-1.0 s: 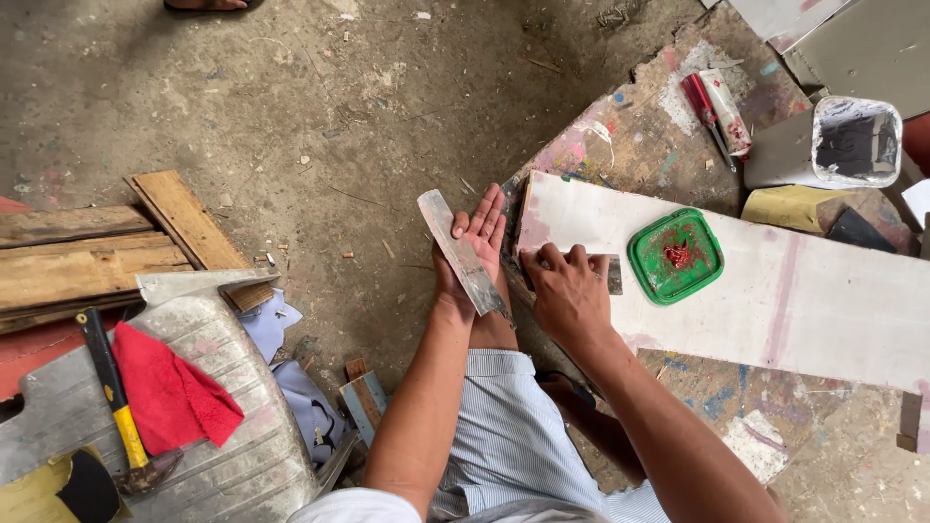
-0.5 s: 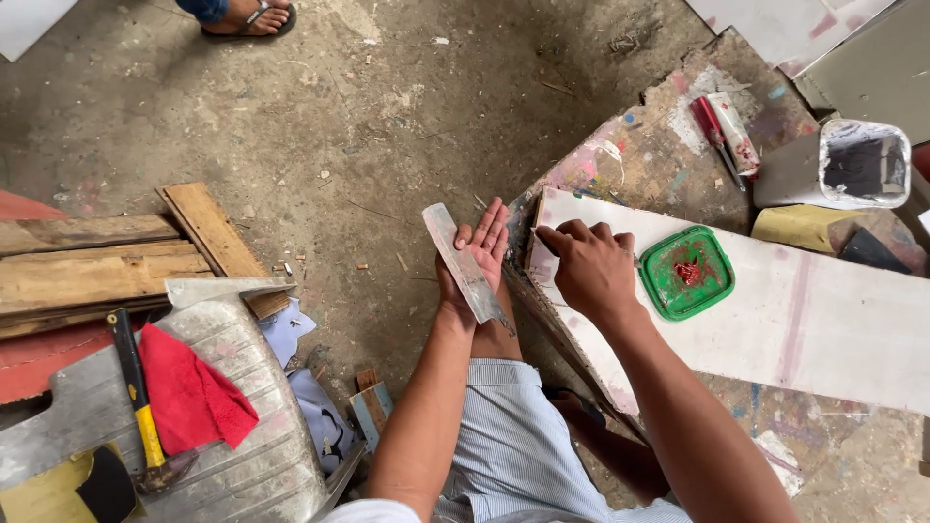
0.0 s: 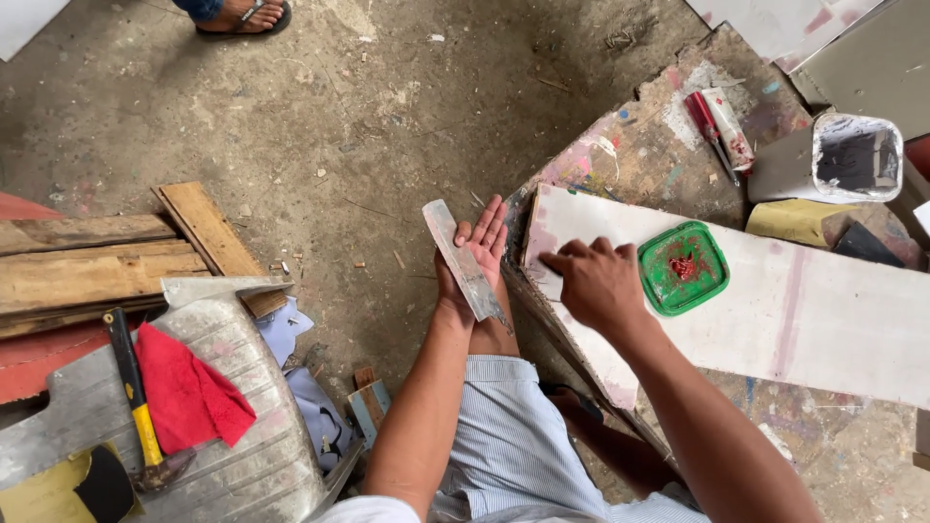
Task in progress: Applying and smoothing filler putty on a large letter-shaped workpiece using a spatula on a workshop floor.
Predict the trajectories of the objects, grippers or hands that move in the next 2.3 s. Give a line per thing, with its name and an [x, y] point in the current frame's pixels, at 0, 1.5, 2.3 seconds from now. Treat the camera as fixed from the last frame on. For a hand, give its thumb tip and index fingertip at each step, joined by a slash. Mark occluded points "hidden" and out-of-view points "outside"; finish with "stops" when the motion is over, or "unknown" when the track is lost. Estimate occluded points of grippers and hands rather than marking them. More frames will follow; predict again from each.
long metal putty blade: [462, 261] [476, 250] [487, 251]
left hand: [448, 227]/[462, 244] [467, 213]/[481, 236] [489, 213]/[491, 238]
right hand: [573, 267]/[543, 256] [575, 285]/[538, 266] [569, 264]/[540, 233]

